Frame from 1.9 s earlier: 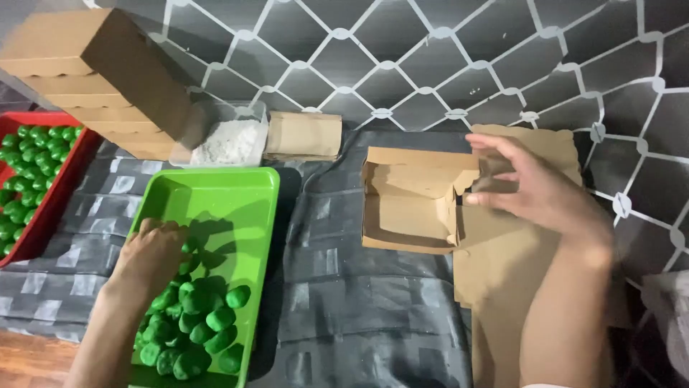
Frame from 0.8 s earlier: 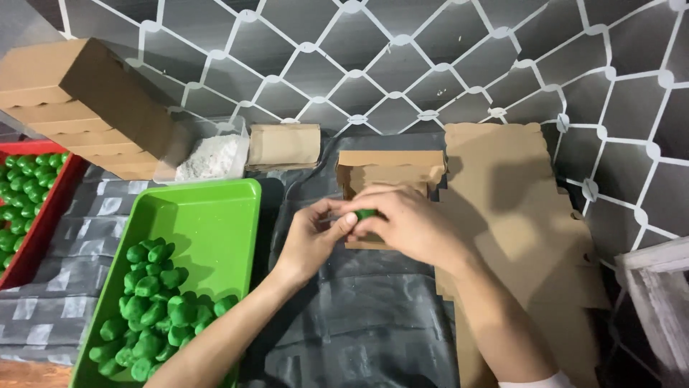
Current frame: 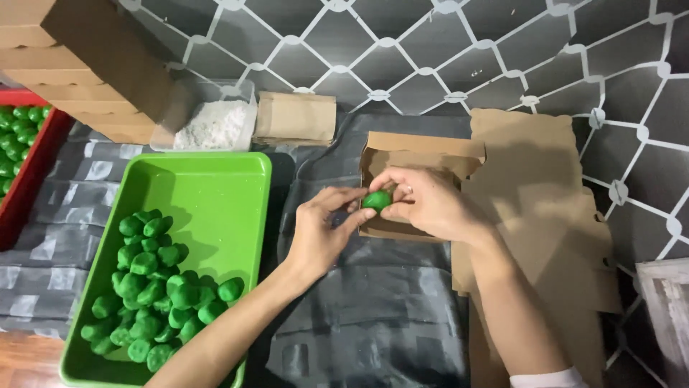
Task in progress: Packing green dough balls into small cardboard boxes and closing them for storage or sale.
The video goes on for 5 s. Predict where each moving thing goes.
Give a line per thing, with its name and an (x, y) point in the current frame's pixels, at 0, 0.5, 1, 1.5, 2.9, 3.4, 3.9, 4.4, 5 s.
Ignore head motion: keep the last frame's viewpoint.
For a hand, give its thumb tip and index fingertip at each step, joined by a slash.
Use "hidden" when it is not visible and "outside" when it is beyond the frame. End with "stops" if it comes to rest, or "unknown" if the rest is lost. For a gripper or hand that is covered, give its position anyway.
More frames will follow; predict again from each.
green dough ball: (376, 200) (371, 209) (392, 196) (382, 197) (376, 188) stops
green dough ball: hidden hidden hidden hidden hidden hidden hidden (338, 229) (414, 189)
left hand: (374, 213)/(369, 192) (355, 200)/(355, 201) (192, 121)/(201, 111) (370, 239)/(373, 222) (362, 229)/(363, 227) (222, 279)/(228, 259) (227, 315)/(232, 295) (341, 252)/(338, 217) (368, 222)/(361, 218)
right hand: (389, 214)/(375, 190) (380, 219)/(370, 201) (394, 212)/(384, 193) (385, 207)/(384, 202) (395, 209)/(388, 205) (431, 194)/(411, 179) (443, 212)/(416, 183) (413, 238)/(383, 206) (413, 196)/(400, 184)

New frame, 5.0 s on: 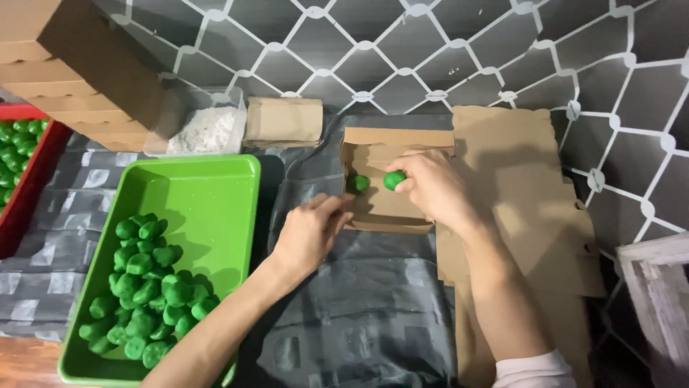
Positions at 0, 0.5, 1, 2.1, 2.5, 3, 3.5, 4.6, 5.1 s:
green dough ball: (394, 180) (385, 182) (376, 185) stops
green dough ball: hidden hidden hidden hidden hidden hidden (286, 215) (394, 185) (394, 185)
small open cardboard box with hinged lid: (394, 188) (394, 188) (394, 188) (394, 188) (394, 188) (394, 188) (394, 188) (394, 175) (393, 173)
left hand: (352, 213)/(346, 210) (353, 218)/(347, 204) (353, 217)/(350, 204) (295, 215)/(299, 205) (208, 303)/(206, 283) (194, 302)/(205, 289) (281, 227)/(283, 202) (353, 234)/(356, 211) (352, 236)/(354, 212)
right hand: (394, 187)/(382, 176) (391, 189)/(377, 181) (390, 196)/(381, 182) (411, 194)/(405, 202) (409, 182)/(411, 176) (406, 190)/(402, 168) (367, 211)/(347, 186) (396, 195)/(399, 187) (405, 191)/(406, 189)

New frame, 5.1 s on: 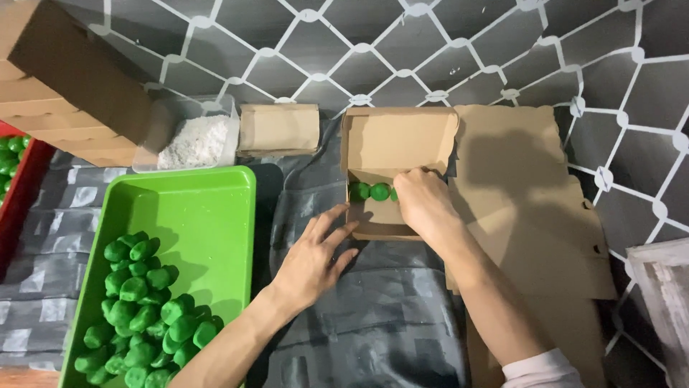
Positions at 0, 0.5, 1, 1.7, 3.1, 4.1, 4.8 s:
left hand: (354, 250)/(356, 225) (353, 251)/(356, 227) (346, 246)/(347, 207) (206, 352)/(233, 322) (372, 238)/(371, 229) (349, 242)/(357, 243) (340, 241)/(353, 245)
right hand: (407, 199)/(408, 196) (418, 200)/(414, 204) (426, 198)/(417, 202) (442, 156)/(442, 142) (409, 204)/(394, 185) (430, 199)/(411, 187) (428, 192)/(404, 188)

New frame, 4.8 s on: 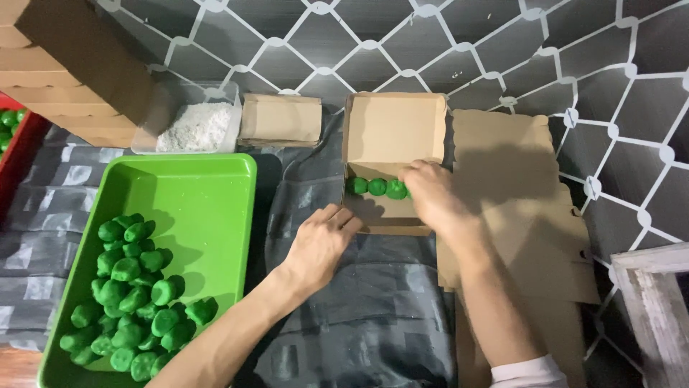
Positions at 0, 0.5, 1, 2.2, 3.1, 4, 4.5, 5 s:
green dough ball: hidden hidden hidden (360, 218) (363, 203) stops
left hand: (338, 234)/(351, 238) (353, 227)/(349, 234) (214, 230)/(211, 234) (362, 222)/(359, 210) (359, 227)/(348, 198) (359, 223)/(348, 194) (212, 317)/(230, 295) (198, 299)/(224, 290)
right hand: (426, 191)/(404, 187) (430, 215)/(430, 220) (436, 204)/(429, 182) (368, 231)/(349, 208) (370, 212)/(360, 200) (365, 209)/(361, 201) (413, 186)/(401, 163) (426, 209)/(410, 172)

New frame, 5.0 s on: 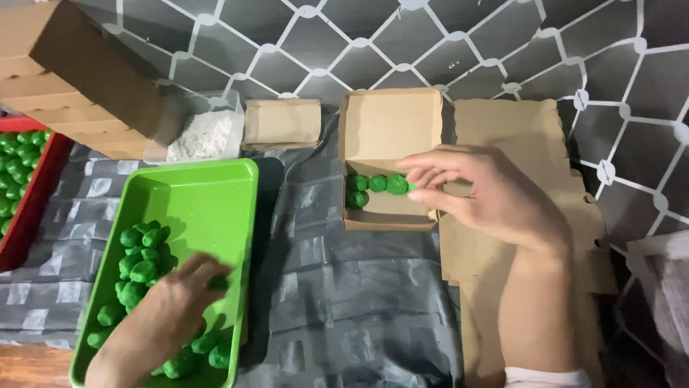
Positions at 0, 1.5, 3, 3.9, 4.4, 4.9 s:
green dough ball: (216, 282) (376, 201) stops
green dough ball: hidden hidden hidden (268, 252) (351, 221) (399, 191)
left hand: (206, 298)/(230, 290) (352, 220)/(351, 198) (195, 353)/(225, 336) (269, 275)/(272, 235) (339, 222)/(348, 197) (362, 245)/(364, 222)
right hand: (413, 204)/(396, 167) (386, 208)/(376, 194) (403, 203)/(392, 176) (380, 228)/(358, 204) (354, 238)/(341, 214) (404, 202)/(388, 189)

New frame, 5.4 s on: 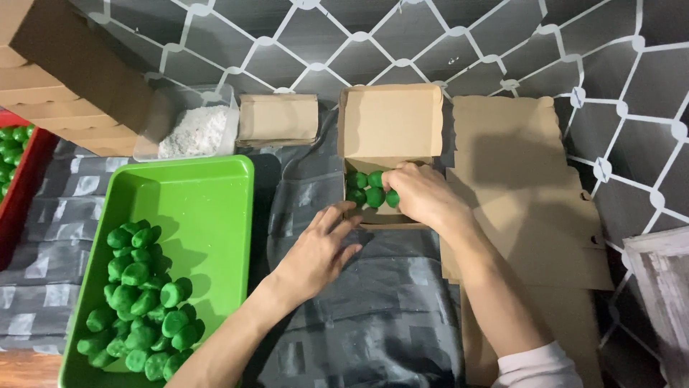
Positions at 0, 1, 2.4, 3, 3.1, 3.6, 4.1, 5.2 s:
green dough ball: hidden hidden (371, 211) (358, 203) (354, 200) (397, 182) (407, 195) hidden
left hand: (359, 246)/(362, 223) (217, 314)/(227, 291) (366, 218)/(366, 197) (353, 209)/(351, 192) (349, 208)/(346, 190) (360, 221)/(356, 201) (360, 229)/(361, 215) (361, 234)/(362, 223)
right hand: (403, 204)/(390, 195) (431, 169)/(425, 146) (374, 223)/(359, 204) (376, 177)/(371, 183) (380, 182)/(382, 181) (397, 190)/(387, 179) (418, 200)/(408, 191) (426, 202)/(409, 198)

